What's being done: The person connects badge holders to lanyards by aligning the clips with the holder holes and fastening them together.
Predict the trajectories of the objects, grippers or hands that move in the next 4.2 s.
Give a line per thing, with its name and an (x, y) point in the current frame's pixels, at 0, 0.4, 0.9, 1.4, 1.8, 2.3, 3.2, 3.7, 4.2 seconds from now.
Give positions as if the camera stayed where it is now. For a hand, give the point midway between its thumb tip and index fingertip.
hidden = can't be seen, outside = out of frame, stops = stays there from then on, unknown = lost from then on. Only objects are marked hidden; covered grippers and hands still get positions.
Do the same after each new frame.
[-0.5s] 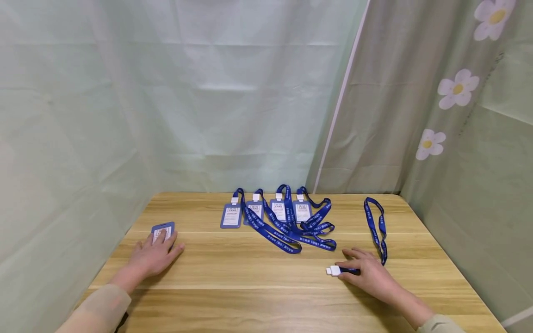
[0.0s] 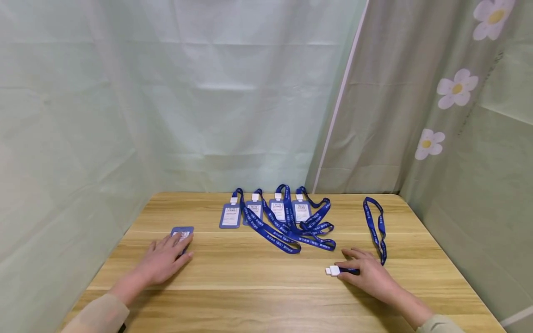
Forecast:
blue badge holder with white card: (180, 240) (182, 239) (183, 239) (192, 246) (195, 250) (217, 259) (261, 272) (265, 274) (277, 275)
left hand: (181, 245) (177, 244) (170, 242) (177, 246) (178, 251) (201, 261) (245, 274) (244, 274) (255, 275)

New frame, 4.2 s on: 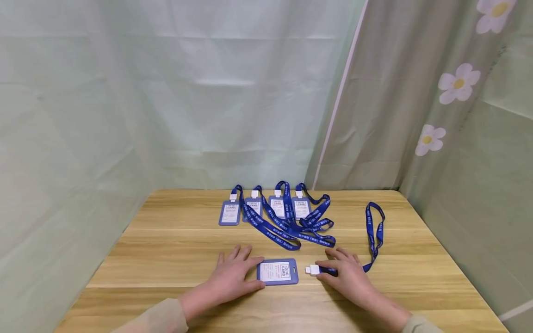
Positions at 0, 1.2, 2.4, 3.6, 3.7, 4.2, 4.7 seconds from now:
right hand: (308, 271) (301, 270) (301, 272) (299, 272) stops

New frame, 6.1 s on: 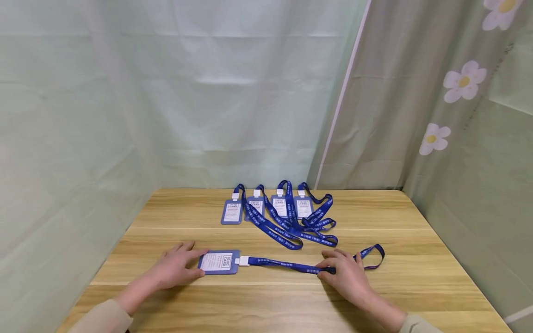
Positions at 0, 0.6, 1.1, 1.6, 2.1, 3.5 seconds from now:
blue badge holder with white card: (219, 262) (192, 259) (173, 251) (173, 241) (176, 238) (199, 212)
blue lanyard with white clip: (310, 268) (287, 260) (269, 251) (253, 245) (246, 245) (234, 236)
left hand: (198, 263) (168, 260) (149, 257) (152, 254) (159, 248) (190, 225)
right hand: (309, 273) (317, 265) (317, 268) (293, 279) (286, 285) (261, 268)

